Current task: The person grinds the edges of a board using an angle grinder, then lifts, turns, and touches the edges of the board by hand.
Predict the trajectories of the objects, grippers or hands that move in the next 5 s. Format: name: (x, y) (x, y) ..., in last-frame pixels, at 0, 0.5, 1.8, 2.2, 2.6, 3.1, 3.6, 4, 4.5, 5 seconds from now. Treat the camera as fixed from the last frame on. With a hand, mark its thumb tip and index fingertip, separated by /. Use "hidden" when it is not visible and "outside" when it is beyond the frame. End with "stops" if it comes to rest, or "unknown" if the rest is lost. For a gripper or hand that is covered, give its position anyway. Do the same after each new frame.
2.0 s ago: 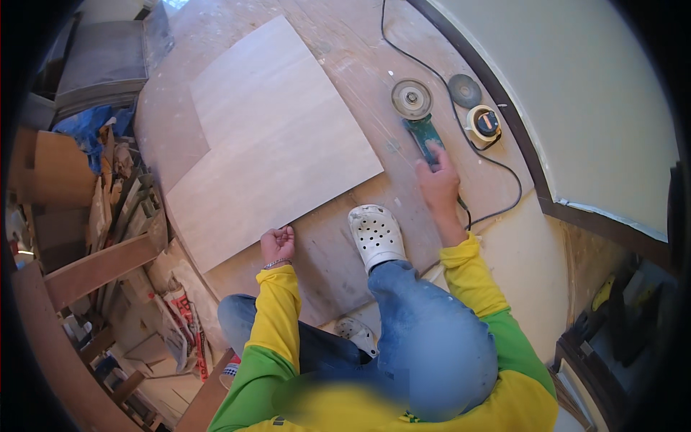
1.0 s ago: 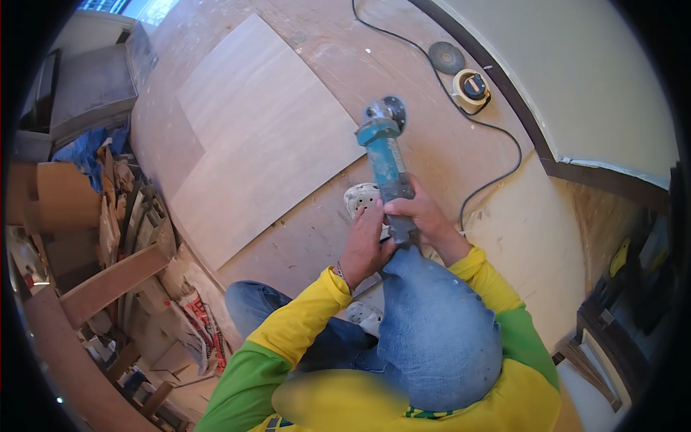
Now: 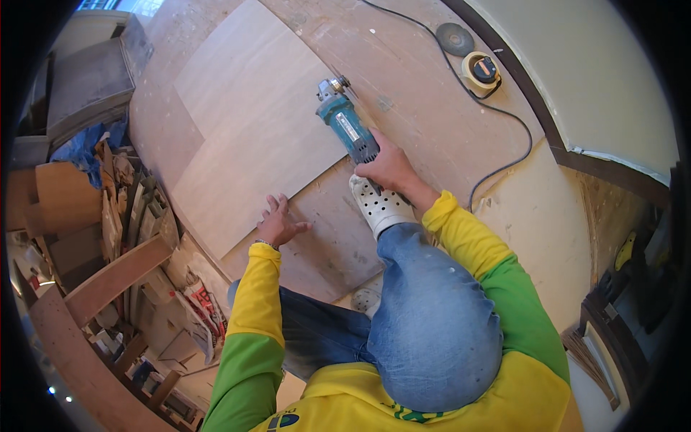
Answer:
teal angle grinder: (347, 122) (346, 124) (358, 138) (363, 144) (366, 149) (370, 155) (374, 161) (377, 162) (400, 137) (409, 139)
right hand: (362, 164)/(372, 129) (362, 163)/(373, 126) (371, 180)/(380, 141) (376, 186)/(386, 147) (381, 191)/(390, 150) (385, 198)/(391, 157) (389, 204)/(397, 164) (392, 205)/(401, 165) (410, 192)/(410, 156) (406, 177)/(408, 155)

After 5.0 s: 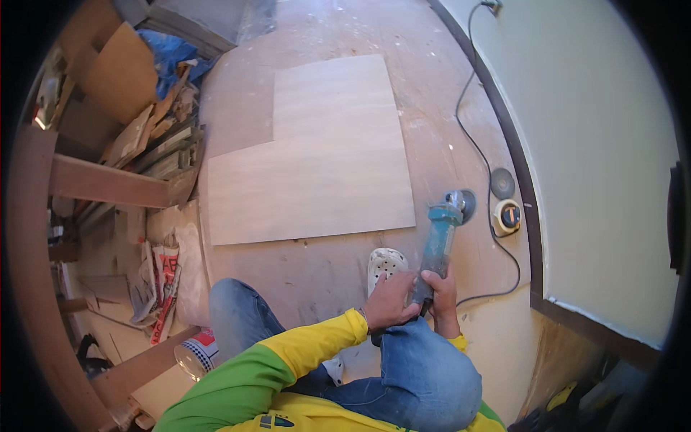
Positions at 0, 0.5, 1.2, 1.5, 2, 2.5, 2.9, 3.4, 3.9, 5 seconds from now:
L-shaped beige tile board: (322, 162) (322, 162) (317, 160) (318, 162) (317, 156) (258, 109) (242, 29) (242, 65) (258, 74) (230, 54)
teal angle grinder: (441, 243) (480, 222) stops
left hand: (419, 304)/(417, 272) (325, 262)/(310, 249) (242, 230)/(244, 230) (241, 232)/(245, 231) (236, 228)/(240, 225) (142, 158)/(146, 162) (121, 53)/(127, 52) (127, 115)/(128, 113) (140, 117)/(136, 117) (126, 97)/(133, 94)
right hand: (425, 269)/(432, 254) (470, 253)/(494, 233) (445, 242)/(465, 223) (432, 259)/(451, 239) (445, 267)/(463, 251) (485, 180)/(506, 159) (452, 6)/outside (328, 5)/outside (325, 20)/(329, 3) (303, 20)/outside

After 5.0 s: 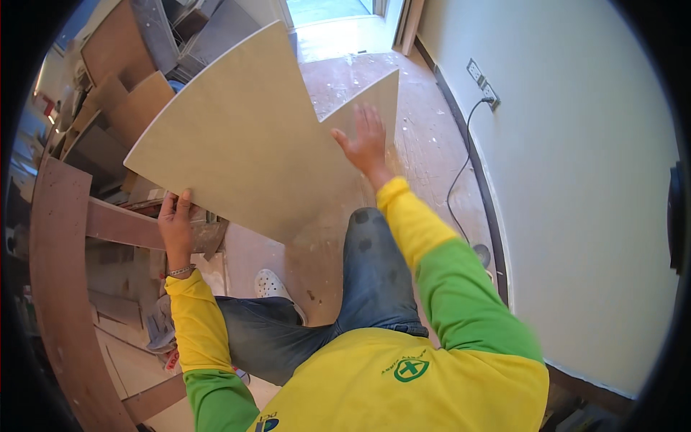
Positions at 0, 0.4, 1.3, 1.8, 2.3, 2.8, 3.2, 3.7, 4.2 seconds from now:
L-shaped beige tile board: (265, 146) (258, 147) (273, 153) (265, 157) (258, 158) (248, 163) (250, 155) (257, 159) (302, 152)
left hand: (184, 190)/(187, 184) (170, 184)/(179, 177) (154, 184)/(169, 168) (155, 180)/(172, 169) (159, 182)/(171, 162) (166, 208)/(176, 181) (186, 195)/(202, 181) (165, 140)/(184, 127) (224, 92)/(250, 81)
right hand: (332, 133)/(351, 111) (344, 221)/(352, 216) (355, 218)/(364, 212) (354, 214)/(362, 207) (350, 178)/(354, 175) (306, 95)/(308, 98) (305, 83)/(304, 91) (311, 105)/(325, 121) (343, 161)/(357, 173)

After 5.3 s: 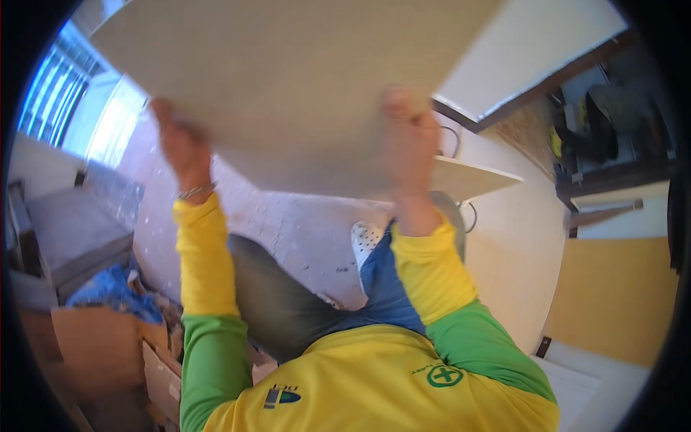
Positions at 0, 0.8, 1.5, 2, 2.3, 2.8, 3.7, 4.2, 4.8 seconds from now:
L-shaped beige tile board: (308, 97) (289, 136) (292, 130) (293, 125) (322, 96) (296, 37) (320, 15) (328, 42) (331, 40)
left hand: (152, 108)/(166, 85) (103, 119)/(124, 102) (93, 120)/(115, 102) (96, 87)/(117, 75) (147, 9)/(153, 11) outside (241, 3)/outside (266, 3)/outside (283, 3)/outside
right hand: (384, 88)/(385, 100) (286, 55)/(299, 77) (286, 52)/(294, 77) (311, 31)/(312, 54) (358, 4)/(349, 30) (369, 3)/(368, 28) (366, 17)/(363, 27) (366, 32)/(374, 40) (379, 36)/(382, 48)

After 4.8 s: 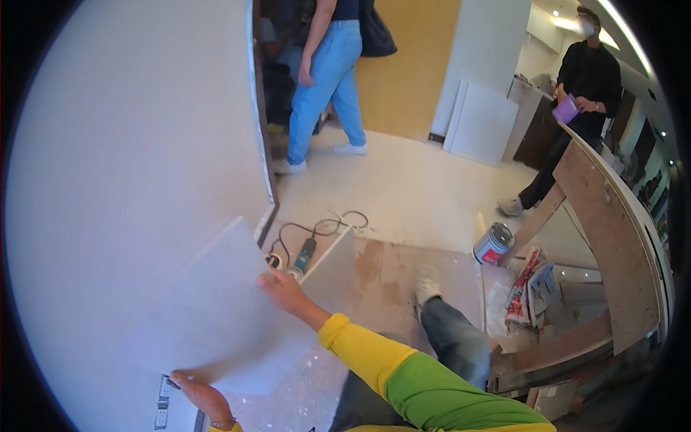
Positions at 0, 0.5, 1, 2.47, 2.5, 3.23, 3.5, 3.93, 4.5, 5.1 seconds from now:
L-shaped beige tile board: (243, 324) (246, 320) (242, 324) (237, 324) (236, 325) (241, 323) (243, 325) (288, 285) (318, 248) (305, 230)
left hand: (181, 372)/(167, 366) (184, 375)/(166, 364) (171, 378)/(169, 369) (151, 361)/(160, 346) (150, 361)/(159, 346) (154, 366)/(161, 352) (168, 369)/(173, 362) (207, 277)/(202, 282) (312, 88)/(307, 86) (299, 80)/(298, 76)
right hand: (257, 276)/(259, 277) (248, 269)/(252, 270) (262, 275)/(267, 278) (465, 218)/(455, 232) (465, 218)/(454, 231) (455, 221)/(442, 226) (453, 221)/(439, 228) (440, 263)/(438, 278) (440, 322)/(436, 326) (477, 313)/(467, 312)

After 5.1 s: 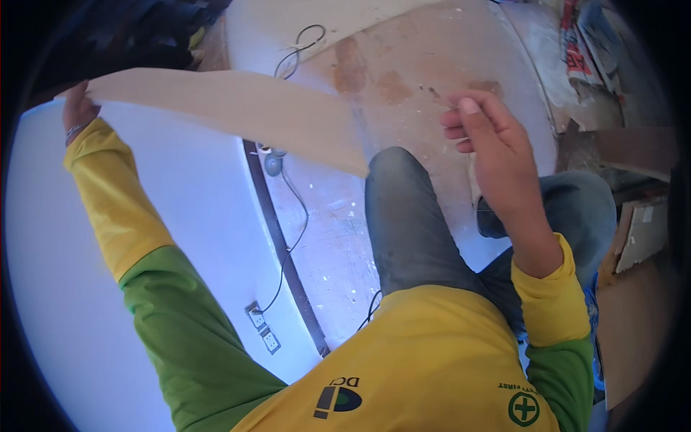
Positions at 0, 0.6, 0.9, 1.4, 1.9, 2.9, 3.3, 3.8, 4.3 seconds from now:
L-shaped beige tile board: (238, 108) (238, 103) (247, 110) (237, 115) (228, 132) (233, 108) (195, 141) (186, 218) (215, 285)
left hand: (90, 78)/(90, 75) (83, 75)/(86, 74) (87, 84)/(89, 80) (84, 104)/(87, 100) (80, 114)/(79, 104) (87, 49)/(94, 42) (63, 148)/(66, 127) (137, 273)/(139, 266) (226, 325)/(221, 319)
right hand: (463, 104)/(450, 102) (461, 93)/(446, 98) (454, 88)/(444, 96) (380, 115)/(377, 144) (372, 136)/(374, 155) (359, 153)/(386, 151) (342, 136)/(359, 121) (356, 102)/(364, 103) (176, 238)/(169, 202)

